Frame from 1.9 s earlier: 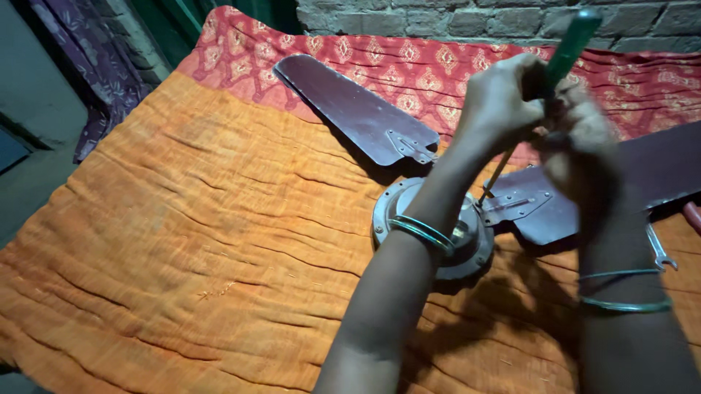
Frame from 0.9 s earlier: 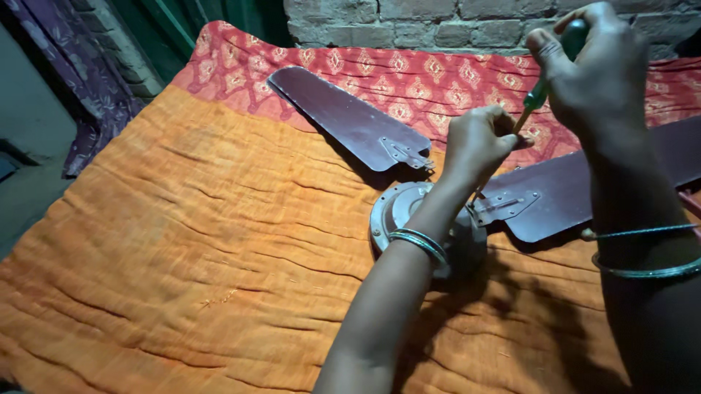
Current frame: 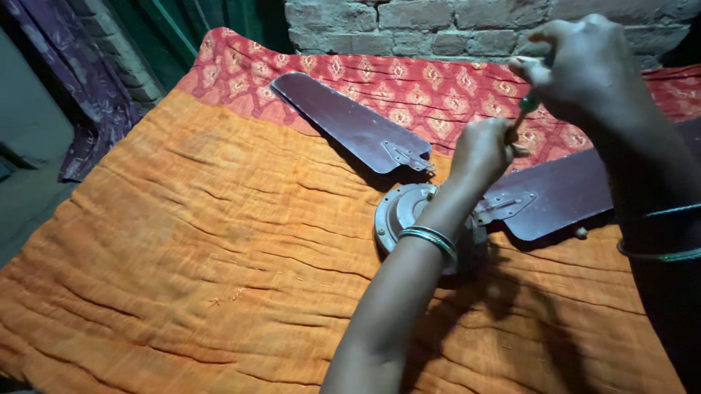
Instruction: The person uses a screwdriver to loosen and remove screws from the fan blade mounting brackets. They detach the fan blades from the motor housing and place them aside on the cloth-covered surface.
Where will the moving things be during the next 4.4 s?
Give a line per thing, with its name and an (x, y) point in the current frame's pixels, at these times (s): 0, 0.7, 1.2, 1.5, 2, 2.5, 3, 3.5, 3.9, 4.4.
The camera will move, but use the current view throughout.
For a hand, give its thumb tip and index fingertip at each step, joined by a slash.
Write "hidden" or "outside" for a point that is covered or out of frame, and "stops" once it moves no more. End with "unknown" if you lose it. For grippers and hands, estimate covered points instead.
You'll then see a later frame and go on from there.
green-handled screwdriver: (520, 118) (529, 123) (529, 125) (537, 128) (529, 126) (528, 129) (532, 123) (522, 127) stops
left hand: (519, 141)/(512, 136) (525, 158)/(510, 146) (510, 165)/(516, 155) (520, 165)/(510, 154) (516, 171)/(506, 160) (513, 169)/(508, 160) (508, 164)/(501, 155) (508, 152)/(511, 150) (510, 151)/(504, 147) (519, 151)/(501, 146)
right hand: (516, 64)/(537, 37) (543, 56)/(568, 37) (550, 88)/(529, 61) (550, 63)/(585, 33) (532, 92)/(540, 34) (554, 69)/(552, 46) (552, 43)/(569, 34) (540, 54)/(552, 42) (536, 62)/(542, 41) (523, 59)/(549, 31)

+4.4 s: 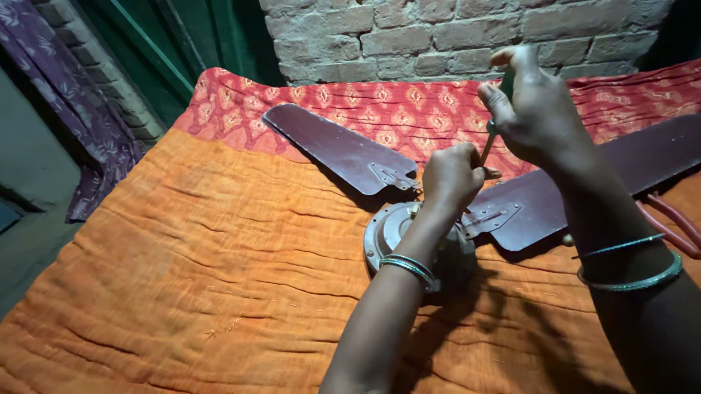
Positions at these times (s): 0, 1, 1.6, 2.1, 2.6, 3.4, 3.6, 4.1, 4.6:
green-handled screwdriver: (490, 143) (495, 142) (483, 141) (482, 145) (514, 139) (479, 140) (482, 140) (458, 137) (484, 141)
left hand: (492, 168)/(476, 164) (485, 170)/(492, 161) (478, 176)/(480, 167) (493, 182)/(460, 172) (391, 181)/(390, 190) (411, 177)/(408, 183) (408, 184)/(403, 191) (416, 185)/(411, 190) (422, 190)/(416, 195)
right hand: (482, 87)/(502, 61) (501, 94)/(508, 61) (488, 100)/(501, 44) (478, 105)/(501, 67) (571, 46)/(556, 68) (496, 47)/(489, 86) (482, 59)/(488, 85) (444, 108)/(447, 108) (498, 54)/(500, 85)

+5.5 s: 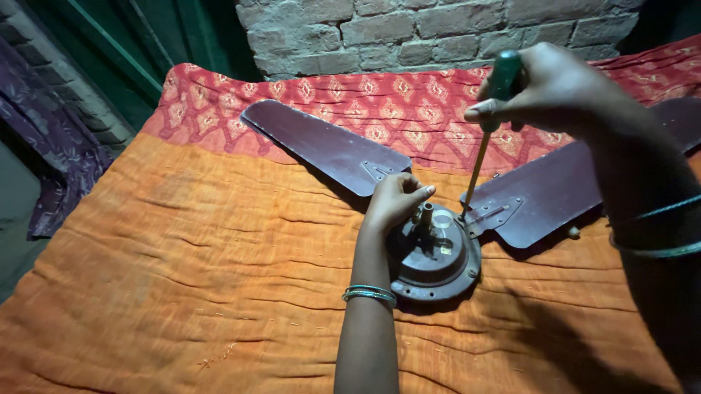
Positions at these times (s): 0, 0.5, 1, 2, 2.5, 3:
green-handled screwdriver: (485, 140) (523, 126) (395, 170) (367, 193) (370, 195) (377, 194)
small metal screw: (461, 219) (461, 219) (459, 218) (455, 216) (457, 217) (499, 171)
left hand: (433, 189)/(422, 196) (434, 187)/(426, 192) (402, 155)/(409, 154) (386, 188)/(384, 195) (387, 190)/(386, 198) (396, 193)/(393, 199)
right hand: (476, 118)/(487, 108) (557, 107)/(547, 83) (438, 229)/(410, 214) (463, 221)/(455, 213) (464, 222)/(460, 215) (506, 176)/(507, 169)

